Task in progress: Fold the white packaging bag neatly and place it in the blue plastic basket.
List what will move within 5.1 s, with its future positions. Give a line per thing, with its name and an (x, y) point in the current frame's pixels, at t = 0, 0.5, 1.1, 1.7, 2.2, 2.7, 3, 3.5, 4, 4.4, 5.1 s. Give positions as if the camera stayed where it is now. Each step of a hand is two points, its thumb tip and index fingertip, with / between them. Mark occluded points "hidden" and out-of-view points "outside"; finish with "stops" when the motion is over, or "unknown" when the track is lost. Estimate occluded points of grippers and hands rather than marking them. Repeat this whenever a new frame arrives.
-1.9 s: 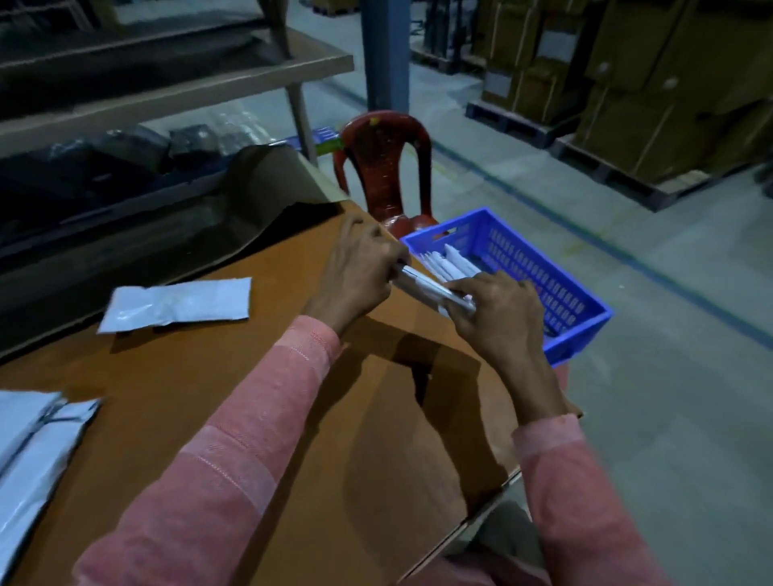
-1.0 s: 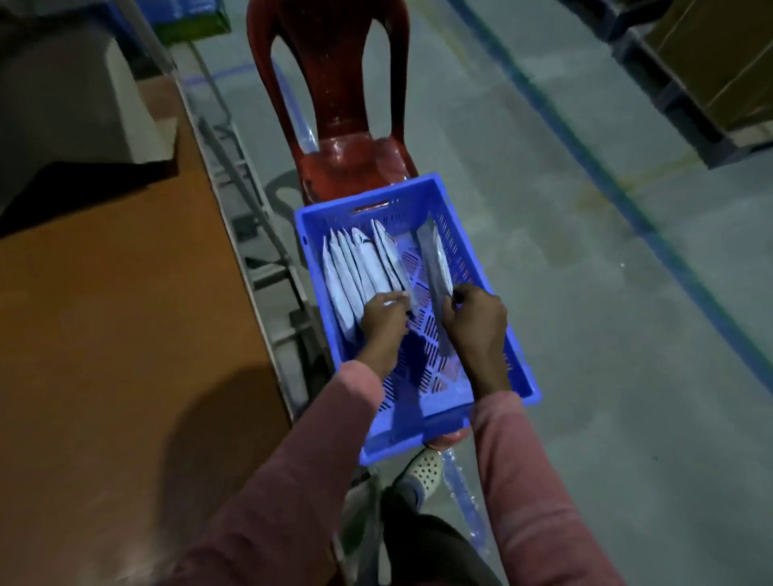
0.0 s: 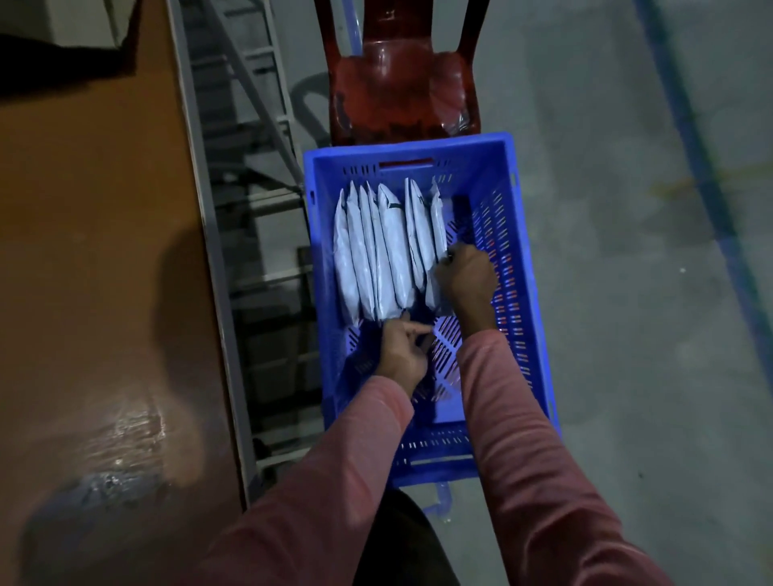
left hand: (426, 342)/(423, 319) (411, 330)/(411, 305) (390, 330)/(390, 304) (398, 342)/(391, 334) (259, 452)/(249, 403) outside outside outside outside outside outside
right hand: (449, 265)/(450, 264) (438, 255)/(451, 247) (463, 254)/(442, 257) (453, 294)/(455, 289) (371, 391)/(377, 367) outside outside outside outside outside outside

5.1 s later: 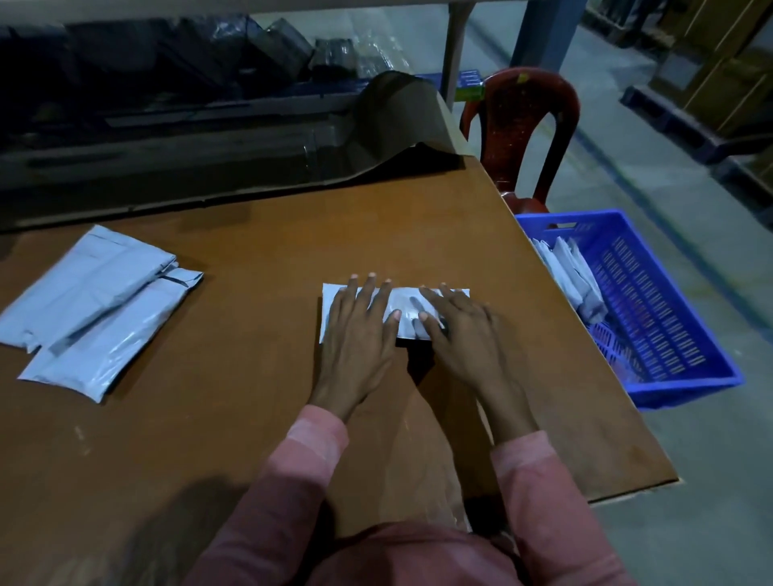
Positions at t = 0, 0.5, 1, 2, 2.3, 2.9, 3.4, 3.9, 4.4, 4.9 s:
white packaging bag: (400, 311) (397, 318) (397, 322) (397, 318) (397, 325) (395, 323) (395, 329) (389, 323) (388, 331) (375, 334)
left hand: (392, 309)/(383, 284) (383, 323)/(373, 292) (384, 330)/(372, 295) (383, 324)/(383, 303) (385, 335)/(385, 315) (366, 326)/(379, 287) (356, 338)/(378, 295) (367, 292)/(361, 271) (366, 296)/(357, 271) (345, 301)/(332, 278)
right hand: (425, 310)/(423, 291) (415, 321)/(420, 294) (416, 328)/(423, 297) (409, 320)/(408, 307) (405, 338)/(403, 322) (407, 321)/(400, 300) (410, 333)/(398, 297) (402, 284)/(416, 264) (400, 286)/(421, 267) (369, 274)/(383, 253)

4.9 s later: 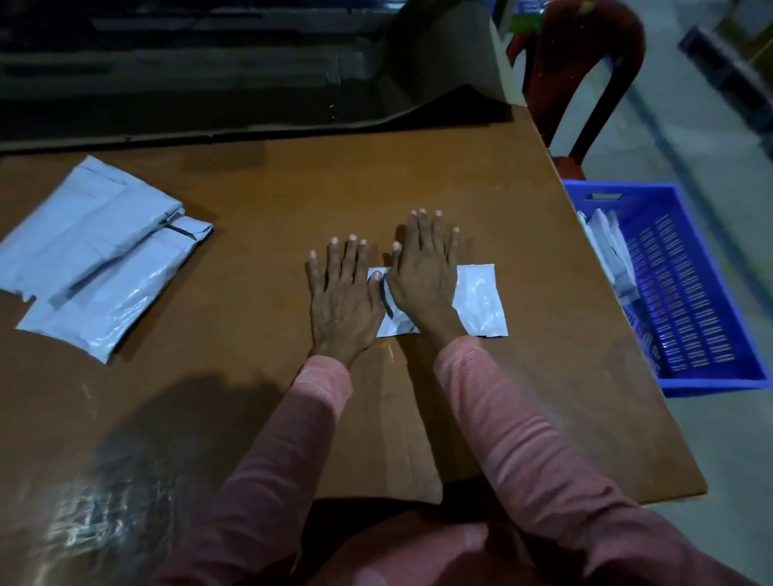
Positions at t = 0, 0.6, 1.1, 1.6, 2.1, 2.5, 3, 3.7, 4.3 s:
white packaging bag: (396, 304) (399, 304) (405, 301) (418, 299) (431, 300) (424, 302) (422, 300) (422, 299) (417, 297)
left hand: (373, 273)/(358, 243) (375, 274)/(361, 245) (374, 275)/(362, 247) (398, 263)/(379, 232) (417, 269)/(402, 241) (411, 309)/(398, 270) (421, 352)/(412, 322) (392, 347)/(384, 324) (376, 315)/(381, 290)
right hand: (402, 244)/(417, 220) (409, 248)/(423, 229) (419, 261)/(436, 236) (439, 245)/(455, 218) (452, 246)/(458, 236) (459, 308)/(452, 284) (454, 344)/(455, 330) (468, 373)/(448, 332) (445, 297)/(439, 278)

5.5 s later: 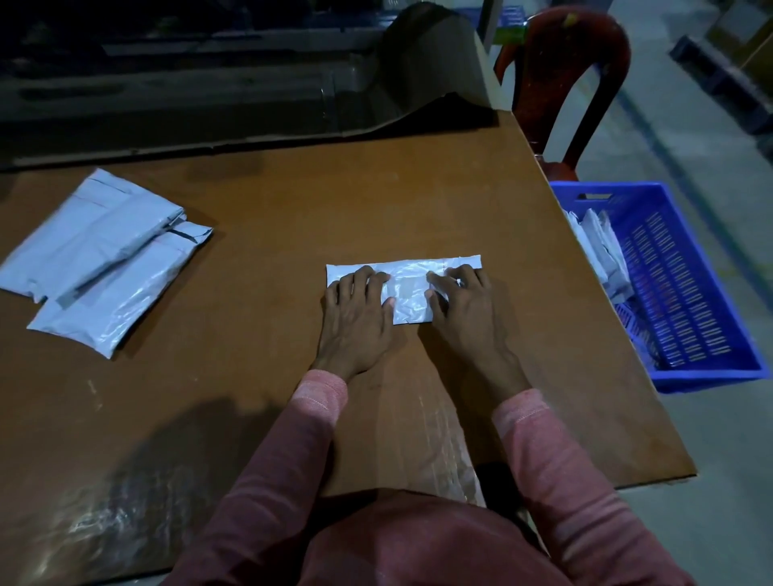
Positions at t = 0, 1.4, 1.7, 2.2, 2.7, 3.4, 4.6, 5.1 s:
white packaging bag: (408, 290) (399, 292) (401, 297) (443, 282) (550, 279) (700, 256) (631, 234) (617, 242)
left hand: (386, 299)/(381, 280) (383, 287)/(365, 264) (392, 308)/(378, 264) (414, 271)/(415, 253) (494, 256)/(511, 249) (658, 272)/(666, 225) (639, 310)/(624, 301) (635, 308)/(627, 315)
right hand: (437, 294)/(436, 281) (421, 281)/(426, 259) (425, 285)/(425, 242) (469, 291)/(479, 286) (591, 304)/(589, 296) (728, 304)/(731, 311) (647, 256)/(641, 257) (615, 258)/(620, 259)

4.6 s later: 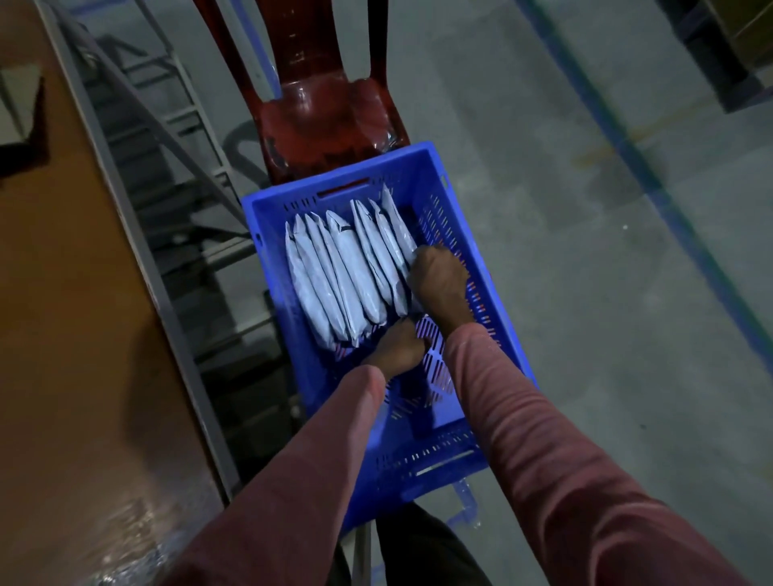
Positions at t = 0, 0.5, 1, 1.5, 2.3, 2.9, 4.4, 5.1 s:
white packaging bag: (402, 236) (398, 241) (401, 245) (408, 257) stops
left hand: (429, 343)/(421, 322) (417, 353)/(418, 352) (395, 349)/(391, 334) (343, 410)/(343, 375) outside outside outside outside
right hand: (426, 268)/(423, 266) (393, 273)/(412, 258) (398, 297)/(424, 274) (395, 378)/(413, 341) outside outside outside outside

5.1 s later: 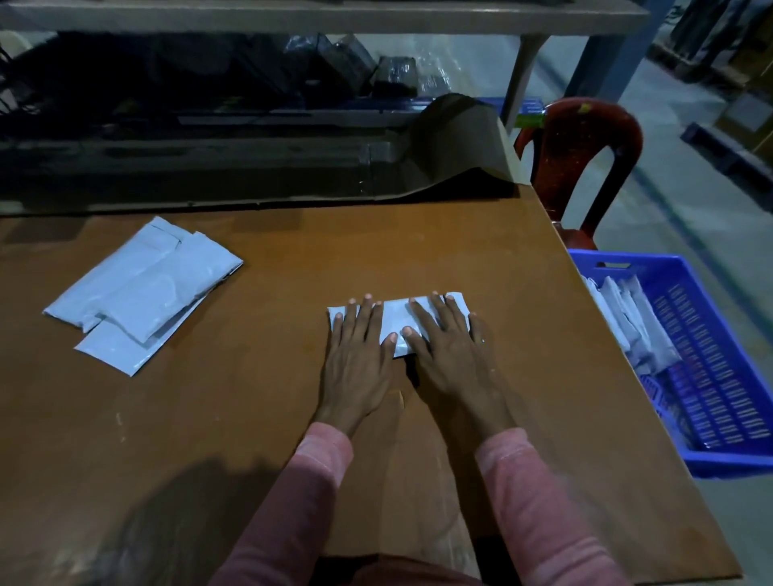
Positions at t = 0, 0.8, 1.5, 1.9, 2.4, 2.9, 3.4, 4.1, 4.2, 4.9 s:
white packaging bag with black stripe: (399, 326) (399, 317) (396, 311) (396, 311) (401, 318) stops
left hand: (389, 333)/(377, 302) (388, 342)/(380, 307) (389, 339)/(380, 307) (389, 339)/(381, 309) (391, 340)/(384, 309) (393, 321)/(387, 301) (393, 312)/(393, 290) (393, 310)/(392, 287) (393, 310)/(392, 288) (390, 295)/(381, 267)
right hand: (414, 331)/(418, 300) (414, 335)/(420, 301) (412, 334)/(418, 305) (412, 336)/(416, 308) (409, 328)/(416, 298) (417, 315)/(420, 290) (423, 313)/(422, 290) (413, 287)/(417, 265) (416, 286)/(418, 263) (417, 283)/(427, 259)

